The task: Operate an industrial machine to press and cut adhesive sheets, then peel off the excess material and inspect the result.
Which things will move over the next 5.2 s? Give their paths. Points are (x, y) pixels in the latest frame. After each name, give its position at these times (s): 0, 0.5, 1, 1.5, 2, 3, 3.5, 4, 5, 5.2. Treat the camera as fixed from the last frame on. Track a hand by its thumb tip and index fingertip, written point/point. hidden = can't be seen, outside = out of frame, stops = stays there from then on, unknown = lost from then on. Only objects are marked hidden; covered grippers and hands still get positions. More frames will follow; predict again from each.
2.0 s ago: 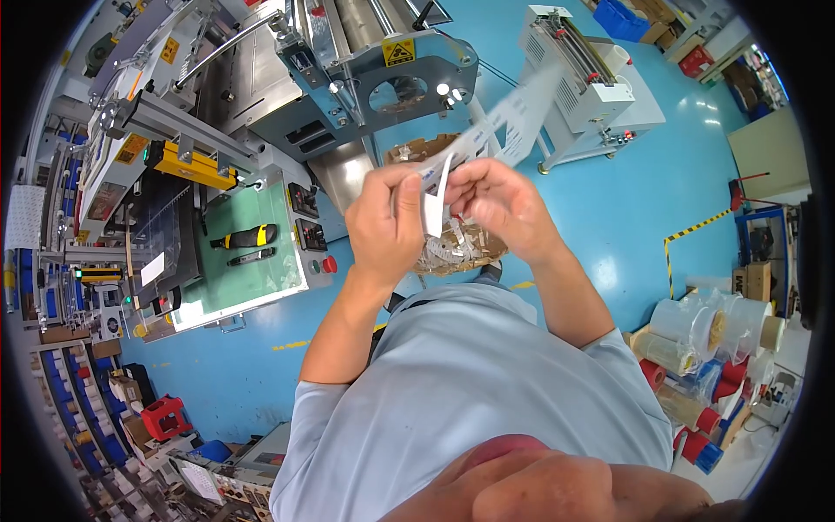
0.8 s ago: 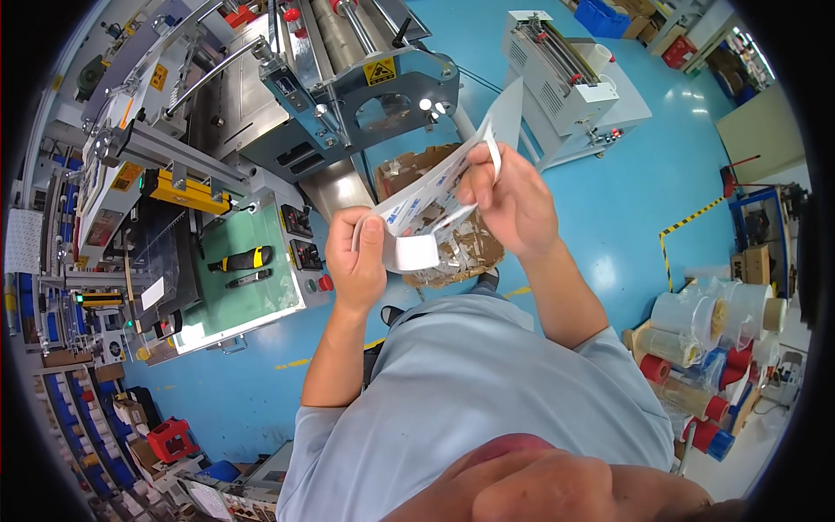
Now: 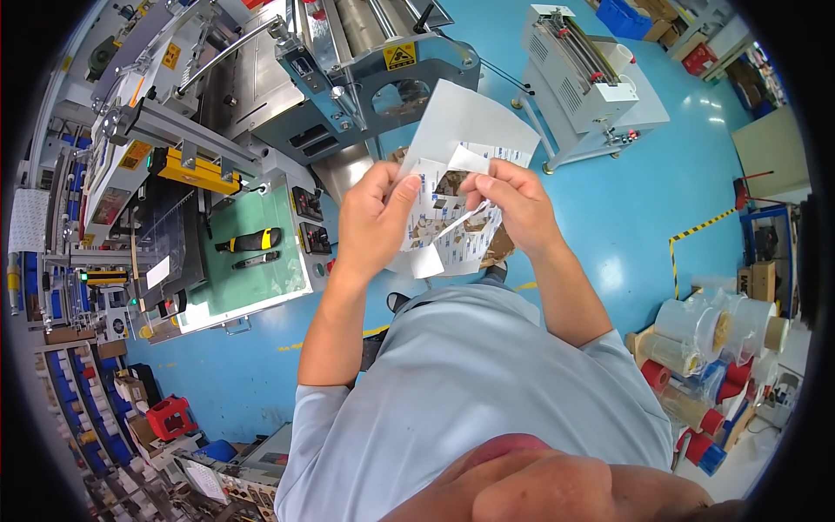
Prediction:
white die-cut 3M adhesive sheet: (454, 189) (431, 169) (408, 147) (392, 138) (400, 155) (399, 157) (390, 154) (376, 163) (326, 182) (282, 167)
white waste border strip: (480, 202) (527, 198) (542, 205) (434, 182) (482, 155) (554, 166) (569, 173) (616, 180) (634, 190) (658, 186)
left hand: (416, 181)/(414, 186) (369, 159)/(376, 166) (334, 158)/(342, 160) (344, 148)/(346, 147) (383, 183)/(381, 180) (343, 193)/(336, 173) (323, 194)/(314, 172) (268, 206)/(264, 183) (209, 202)/(218, 200) (185, 204)/(193, 203)
right hand: (478, 182)/(462, 190) (531, 185)/(515, 197) (577, 205)/(555, 193) (441, 239)/(440, 211) (478, 210)/(474, 212) (556, 216)/(544, 213) (574, 217)/(563, 213) (629, 204)/(616, 198) (679, 218)/(671, 212) (678, 217)/(672, 208)

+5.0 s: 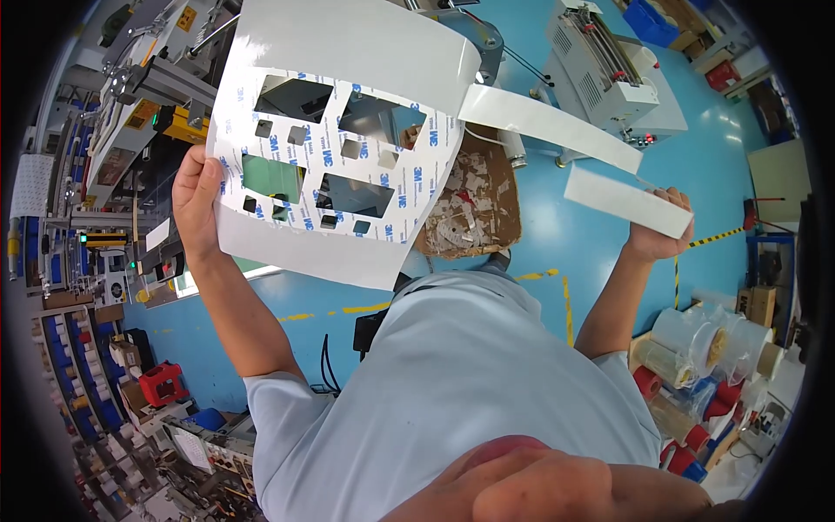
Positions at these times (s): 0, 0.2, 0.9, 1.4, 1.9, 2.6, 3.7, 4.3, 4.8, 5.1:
white die-cut 3M adhesive sheet: (329, 146) (285, 129) (298, 121) (304, 110) (324, 112) (390, 139) (420, 126) (419, 134) (380, 151) (287, 239)
white waste border strip: (646, 187) (670, 186) (484, 189) (474, 173) (466, 170) hidden hidden hidden hidden hidden
left hand: (208, 159)/(218, 158) (184, 160)/(192, 160) (143, 143)/(154, 133) (164, 125)/(167, 105) (181, 106)/(200, 109) (258, 104)/(287, 108) (293, 62)/(308, 84) (299, 88)/(305, 110) (284, 212)/(273, 204) (237, 308)/(236, 305)
right hand: (689, 221)/(682, 213) (688, 220)/(683, 210) (508, 170)/(507, 168) (466, 171)/(480, 174) (463, 168)/(476, 157) (465, 181)/(469, 180) (463, 184)/(469, 180) (464, 192)/(455, 171) (457, 184)/(444, 171) (323, 240)/(322, 236)

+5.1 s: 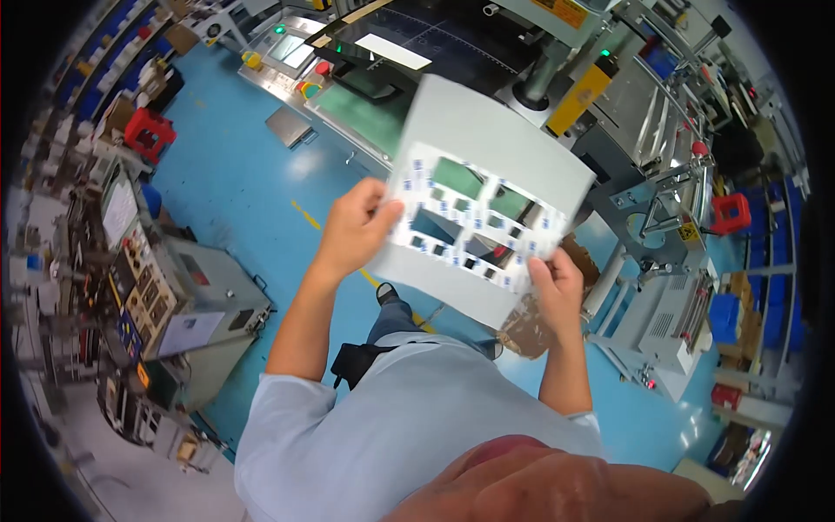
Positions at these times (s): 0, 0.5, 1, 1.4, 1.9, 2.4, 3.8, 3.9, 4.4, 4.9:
white die-cut 3M adhesive sheet: (478, 209) (306, 102) (387, 64) (407, 54) stops
slim black utility knife: hidden (463, 158) (461, 164) (500, 192) (469, 157) (489, 148) (392, 52) (388, 51) stops
black sliding tray with handle: (437, 42) (437, 42) (437, 42) (437, 42) (437, 42) (402, 56) (398, 74) stops
left hand: (397, 207)/(393, 201) (246, 118)/(248, 115) (330, 45)/(334, 46) (352, 29)/(354, 27) (343, 121)/(350, 103) (370, 130)/(356, 120) (345, 58)/(359, 43) (344, 56)/(359, 43) (353, 46)/(358, 43) (354, 48)/(360, 43)
right hand: (533, 261)/(528, 255) (473, 192)/(477, 171) (478, 191)/(476, 174) (503, 213)/(509, 204) (459, 170)/(477, 172) (474, 147)/(490, 152) (410, 69)/(406, 54) (407, 67)/(404, 52) (398, 66)/(394, 51) (406, 69)/(394, 49)

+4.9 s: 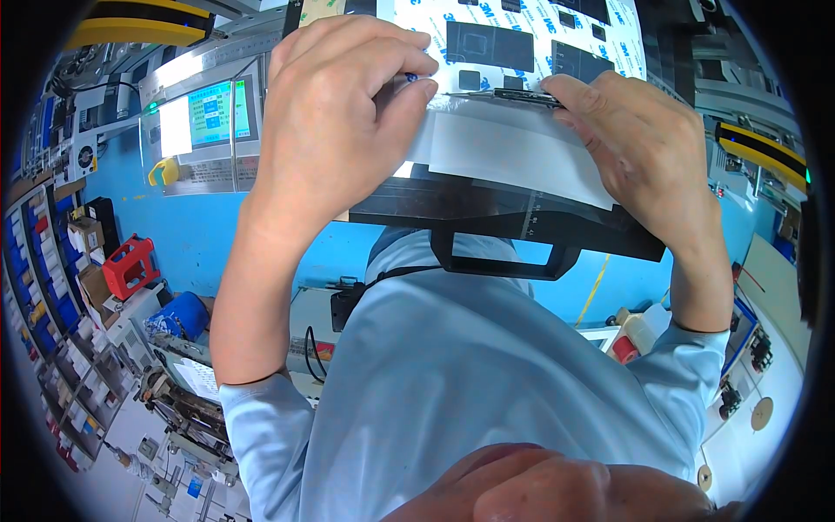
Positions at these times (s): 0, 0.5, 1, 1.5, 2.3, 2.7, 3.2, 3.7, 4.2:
slim black utility knife: (524, 97) (539, 99) (552, 101) (566, 106) (584, 112) (598, 116) (611, 121) (628, 127) (640, 91)
right hand: (583, 119)/(555, 84) (594, 119)/(569, 87) (602, 123)/(580, 89) (615, 127)/(595, 92) (626, 134)/(611, 102) (636, 137)/(629, 110) (647, 142)/(642, 120) (659, 149)/(654, 125) (656, 128)/(656, 109)

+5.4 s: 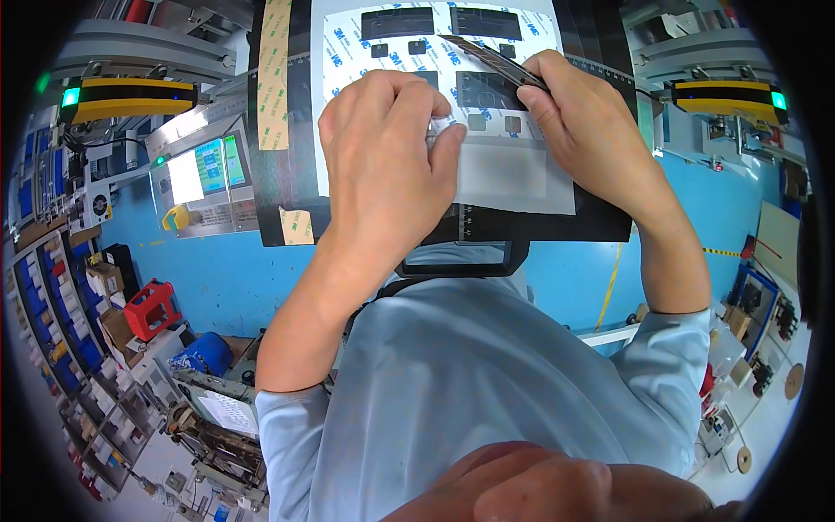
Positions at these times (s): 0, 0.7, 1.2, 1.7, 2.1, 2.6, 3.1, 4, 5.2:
slim black utility knife: (502, 65) (501, 65) (501, 66) (500, 68) (504, 70) (504, 70) (506, 87) (438, 132) (476, 129)
left hand: (437, 131)/(437, 115) (402, 132)/(412, 117) (410, 131)/(411, 111) (393, 128)/(396, 113) (374, 132)/(388, 116) (367, 137)/(375, 122) (333, 148)/(344, 132) (346, 147)/(349, 137) (343, 147)/(348, 137)
right hand: (526, 94)/(539, 80) (527, 91)/(540, 85) (527, 95)/(539, 86) (527, 96)/(537, 86) (530, 98)/(537, 86) (531, 98)/(540, 88) (533, 110)/(526, 86) (492, 143)/(456, 120) (536, 141)/(494, 115)

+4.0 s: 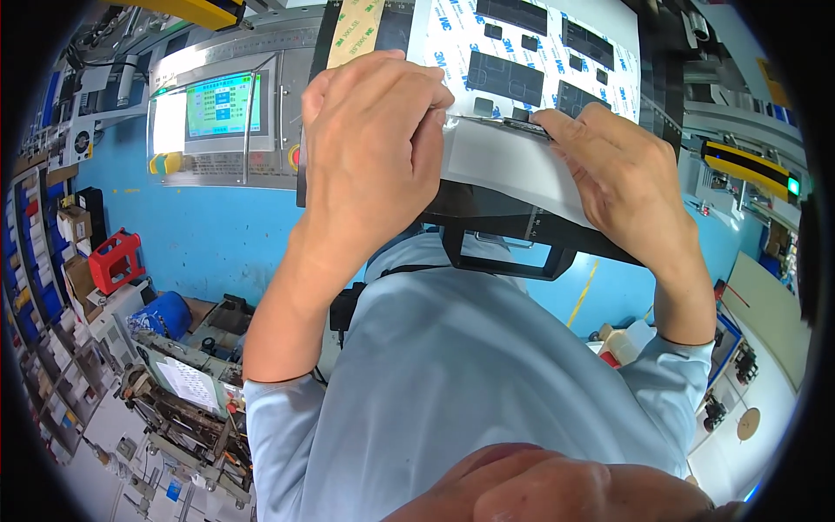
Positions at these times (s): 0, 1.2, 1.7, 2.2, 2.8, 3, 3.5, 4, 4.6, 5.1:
slim black utility knife: (524, 127) (556, 134) (571, 140) (584, 147) (610, 172) (609, 185) (629, 228) (632, 285) (700, 316) (704, 263)
left hand: (426, 112)/(440, 104) (426, 112)/(436, 103) (421, 111)/(432, 107) (424, 110)/(431, 103) (524, 129)/(519, 116) (564, 153)/(550, 146) (598, 233)/(590, 239) (596, 278)/(589, 285) (617, 288)/(629, 267) (493, 237)/(516, 187)
right hand: (571, 153)/(549, 122) (604, 162)/(579, 128) (618, 167)/(594, 135) (625, 172)/(606, 142) (630, 200)/(625, 172) (627, 214)/(622, 186) (592, 258)/(612, 240) (596, 276)/(605, 267) (685, 286)/(678, 289) (690, 251)/(689, 249)

